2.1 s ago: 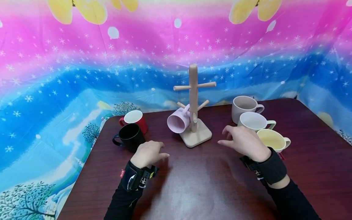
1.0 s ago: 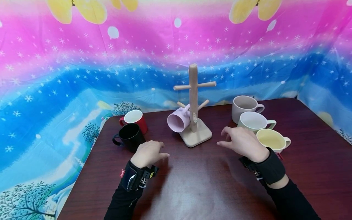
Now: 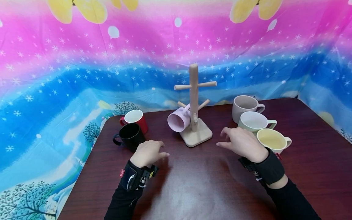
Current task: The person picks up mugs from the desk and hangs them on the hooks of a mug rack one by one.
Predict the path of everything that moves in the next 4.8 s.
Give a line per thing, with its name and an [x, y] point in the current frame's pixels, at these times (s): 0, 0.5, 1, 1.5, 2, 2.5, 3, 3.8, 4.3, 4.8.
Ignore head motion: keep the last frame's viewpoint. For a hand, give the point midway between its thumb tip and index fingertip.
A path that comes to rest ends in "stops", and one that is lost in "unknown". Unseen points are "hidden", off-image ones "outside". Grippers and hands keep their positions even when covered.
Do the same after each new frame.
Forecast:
black mug: [131, 136] [131, 136] [131, 136] [131, 138] [136, 140] [154, 143] [187, 144] [210, 145] [209, 142] [210, 134]
left hand: [167, 151] [137, 137] [109, 136] [118, 139] [122, 140] [138, 139] [169, 140] [191, 139] [190, 137] [173, 126]
right hand: [221, 142] [220, 142] [220, 143] [221, 143] [221, 143] [221, 143] [222, 142] [227, 120] [205, 135] [212, 127]

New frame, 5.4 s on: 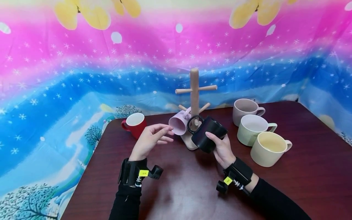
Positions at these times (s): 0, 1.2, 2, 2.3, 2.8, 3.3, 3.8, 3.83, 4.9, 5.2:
black mug: [208, 134] [197, 135] [199, 134] [199, 134] [199, 134] [188, 134] [180, 126] stops
left hand: [172, 129] [174, 132] [168, 144] stops
right hand: [211, 130] [211, 131] [218, 85] [195, 78] [192, 79] [191, 79] [192, 80] [192, 80] [231, 70] [237, 111]

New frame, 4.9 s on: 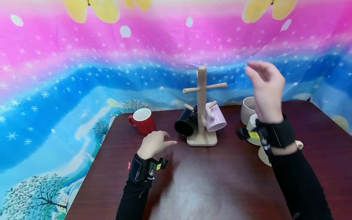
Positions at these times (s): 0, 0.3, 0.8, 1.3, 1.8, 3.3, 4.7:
red mug with white interior: [144, 121] [144, 121] [144, 121] [144, 121] [144, 121] [142, 124] [207, 148]
left hand: [173, 142] [173, 142] [174, 143] [175, 143] [167, 136] [130, 125] [188, 140]
right hand: [243, 66] [247, 110] [239, 132] [234, 144] [234, 145] [230, 149] [231, 147]

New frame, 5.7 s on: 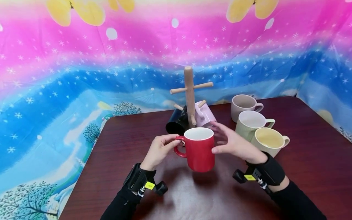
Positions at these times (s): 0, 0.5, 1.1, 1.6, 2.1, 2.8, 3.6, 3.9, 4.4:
red mug with white interior: [199, 149] [201, 150] [201, 150] [204, 143] [208, 137] [204, 134] [196, 133] stops
right hand: [210, 134] [202, 139] [200, 143] [206, 135] [213, 130] [208, 128] [206, 133] [212, 128] [223, 116]

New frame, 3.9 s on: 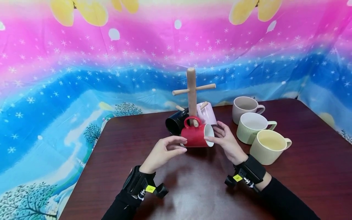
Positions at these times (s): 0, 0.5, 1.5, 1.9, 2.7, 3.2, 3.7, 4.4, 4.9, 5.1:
pale yellow mug: [268, 147] [268, 147] [268, 147] [268, 147] [268, 146] [266, 144] [242, 141] [200, 136] [193, 135] [194, 136]
left hand: [186, 146] [183, 144] [169, 148] [168, 150] [170, 152] [168, 151] stops
right hand: [214, 129] [226, 117] [226, 145] [271, 130] [285, 143] [285, 139] unknown

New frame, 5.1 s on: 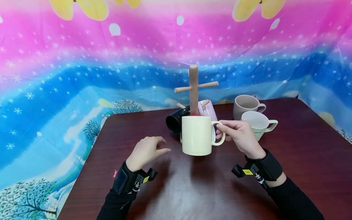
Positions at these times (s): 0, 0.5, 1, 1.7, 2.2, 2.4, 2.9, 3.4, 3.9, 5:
pale yellow mug: [197, 135] [190, 141] [187, 144] [175, 128] [167, 109] [169, 108] [176, 107] [181, 107] stops
left hand: [168, 148] [177, 132] [188, 140] [174, 124] [164, 107] [165, 106] [173, 105] [177, 105] [167, 109] [167, 134]
right hand: [218, 125] [211, 132] [207, 135] [227, 115] [232, 113] [231, 113] [228, 115] stops

